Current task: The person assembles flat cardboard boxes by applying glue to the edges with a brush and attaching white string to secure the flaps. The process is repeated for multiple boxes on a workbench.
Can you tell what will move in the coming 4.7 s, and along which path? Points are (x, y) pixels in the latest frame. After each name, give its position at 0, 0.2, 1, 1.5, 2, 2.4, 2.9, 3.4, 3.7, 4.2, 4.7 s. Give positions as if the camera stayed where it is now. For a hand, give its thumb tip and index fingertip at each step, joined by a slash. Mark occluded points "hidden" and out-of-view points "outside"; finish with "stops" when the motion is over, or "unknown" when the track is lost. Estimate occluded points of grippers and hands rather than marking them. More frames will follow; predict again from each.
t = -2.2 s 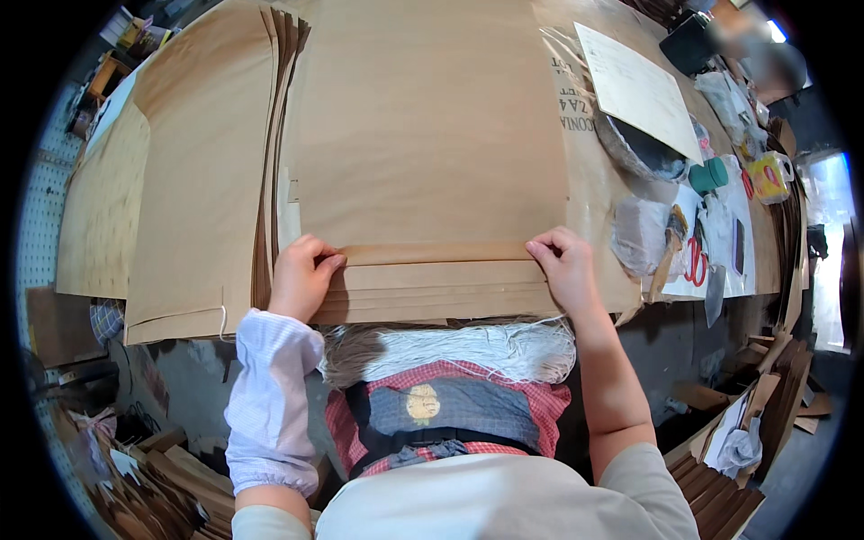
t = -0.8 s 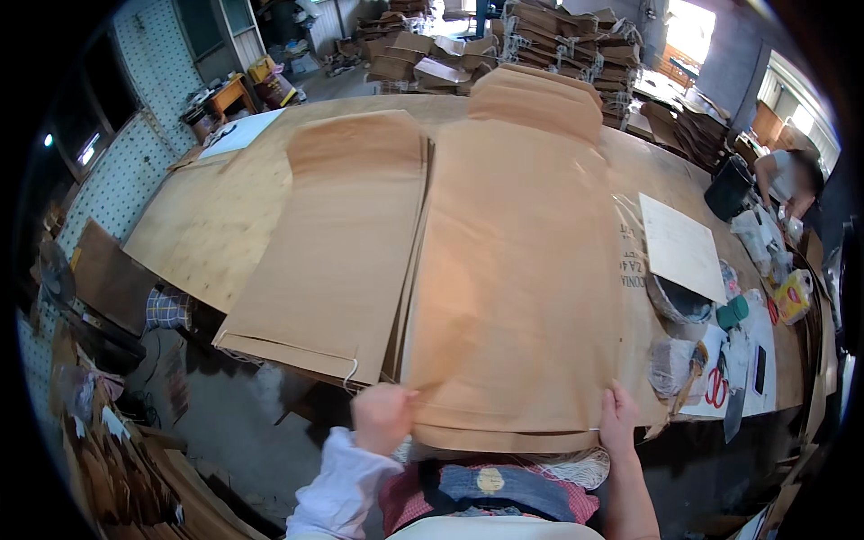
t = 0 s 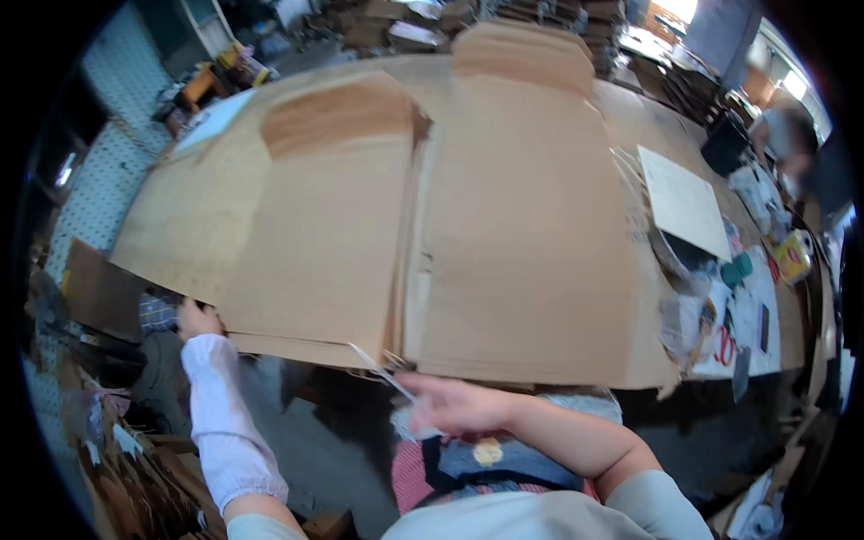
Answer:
wooden-handled glue brush: (701, 340) (701, 340) (708, 255) (726, 247) (512, 360) (492, 349) (605, 341) (694, 337) stops
white string: hidden hidden hidden (501, 426) hidden hidden hidden (464, 413) (494, 444) (528, 343) (537, 345)
left hand: (207, 306)/(193, 298) (262, 348)/(253, 340) (456, 429)/(458, 425) (458, 434)/(467, 428) (422, 407)/(425, 401) (432, 395)/(433, 389) (424, 395)/(426, 388) (440, 413)/(438, 414) (448, 429)/(440, 424) (430, 340)/(429, 333) (434, 354)/(453, 341)
right hand: (420, 413)/(399, 388) (610, 385)/(606, 381) (699, 246)/(704, 258) (725, 235)/(732, 249) (513, 368)/(511, 353) (493, 353)/(493, 345) (602, 337)/(607, 341) (699, 354)/(695, 335) (549, 458)/(539, 452) (600, 346)/(604, 343) (601, 345)/(613, 342)

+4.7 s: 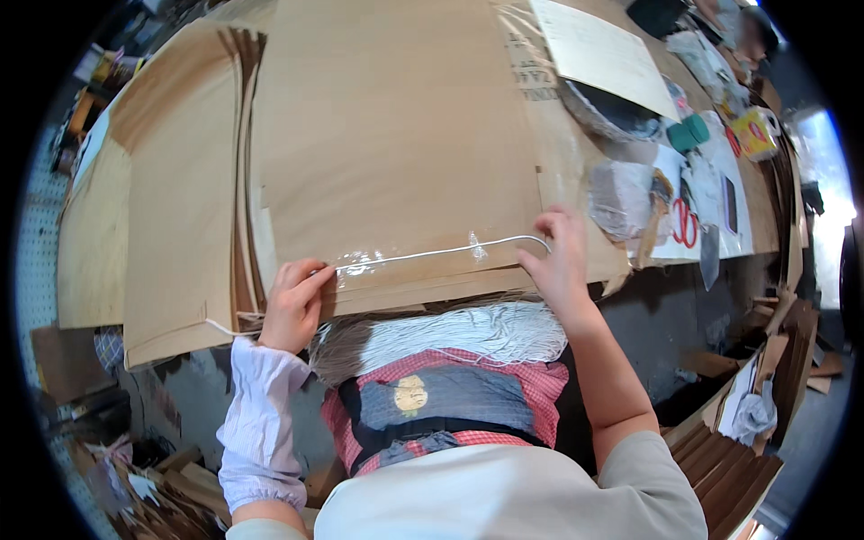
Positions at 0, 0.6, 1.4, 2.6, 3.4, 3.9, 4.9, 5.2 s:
brown paper bag: (398, 135) (394, 140) (384, 115) (181, 199) stops
wooden-handled glue brush: (653, 221) (653, 221) (653, 221) (653, 221) (648, 268) (375, 268) (647, 217) (647, 217)
white string: hidden hidden hidden hidden hidden hidden (421, 392) (401, 404)
left hand: (314, 290)/(329, 269) (303, 266)/(295, 260) (345, 286)/(291, 249) (132, 320)/(132, 330) (377, 366)/(378, 362) (337, 340)/(331, 327) (350, 418)/(351, 419) (264, 395)/(262, 396)
right hand: (523, 238)/(538, 233) (506, 225)/(514, 203) (532, 239)/(540, 217) (242, 321)/(235, 307) (632, 253)/(641, 257) (364, 262)/(375, 265) (589, 282)/(579, 253) (518, 374)/(508, 371)

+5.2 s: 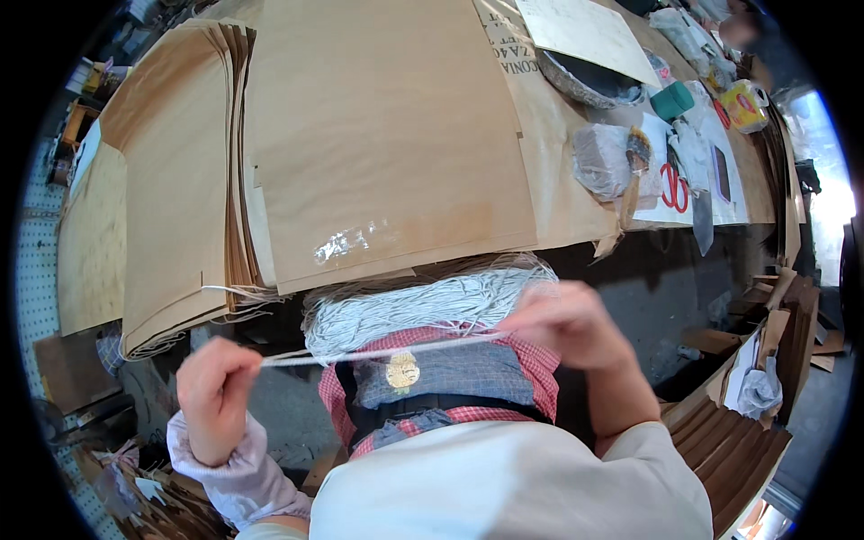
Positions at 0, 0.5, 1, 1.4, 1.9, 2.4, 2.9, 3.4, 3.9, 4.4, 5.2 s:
brown paper bag: (385, 128) (385, 128) (385, 128) (380, 119) (385, 125) (382, 116) (162, 202) (180, 189) (168, 223) stops
wooden-handled glue brush: (635, 175) (635, 175) (635, 175) (635, 175) (635, 175) (635, 175) (635, 175) (635, 175) (661, 179) (650, 84) (386, 255)
white string: (385, 352) (420, 229) (422, 231) (468, 233) (531, 238) (597, 245) (270, 301) (206, 296) stops
left hand: (253, 359)/(250, 359) (300, 256)/(297, 253) (316, 276)/(322, 251) (306, 250)/(298, 240) (354, 278)/(294, 233) (309, 280)/(312, 271) (142, 367)/(149, 372) (110, 326)/(105, 332) (370, 286)/(367, 257) (360, 333)/(358, 326) (306, 340)/(306, 332)
right hand: (511, 332)/(499, 327) (526, 211)/(533, 208) (507, 216)/(512, 207) (497, 207)/(498, 188) (489, 225)/(516, 187) (574, 224)/(562, 195) (290, 268)/(277, 250) (379, 315)/(352, 297) (656, 177)/(659, 166) (640, 67)/(647, 82) (382, 265)/(374, 244)

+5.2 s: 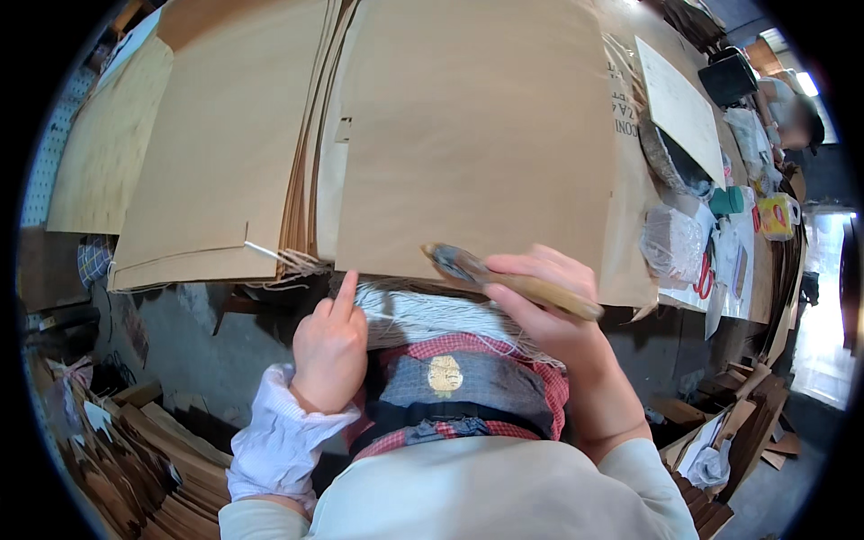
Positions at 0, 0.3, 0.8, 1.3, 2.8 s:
wooden-handled glue brush: (510, 281) (484, 261) (593, 271) (709, 250) (685, 255)
left hand: (352, 328)/(355, 320) (373, 309)/(370, 305) (364, 313)/(365, 311) (366, 309)/(361, 312) (290, 231)/(287, 232)
right hand: (498, 287)/(501, 266) (461, 266)/(463, 254) (582, 263)/(585, 269) (697, 262)/(701, 245) (583, 270)/(590, 263)

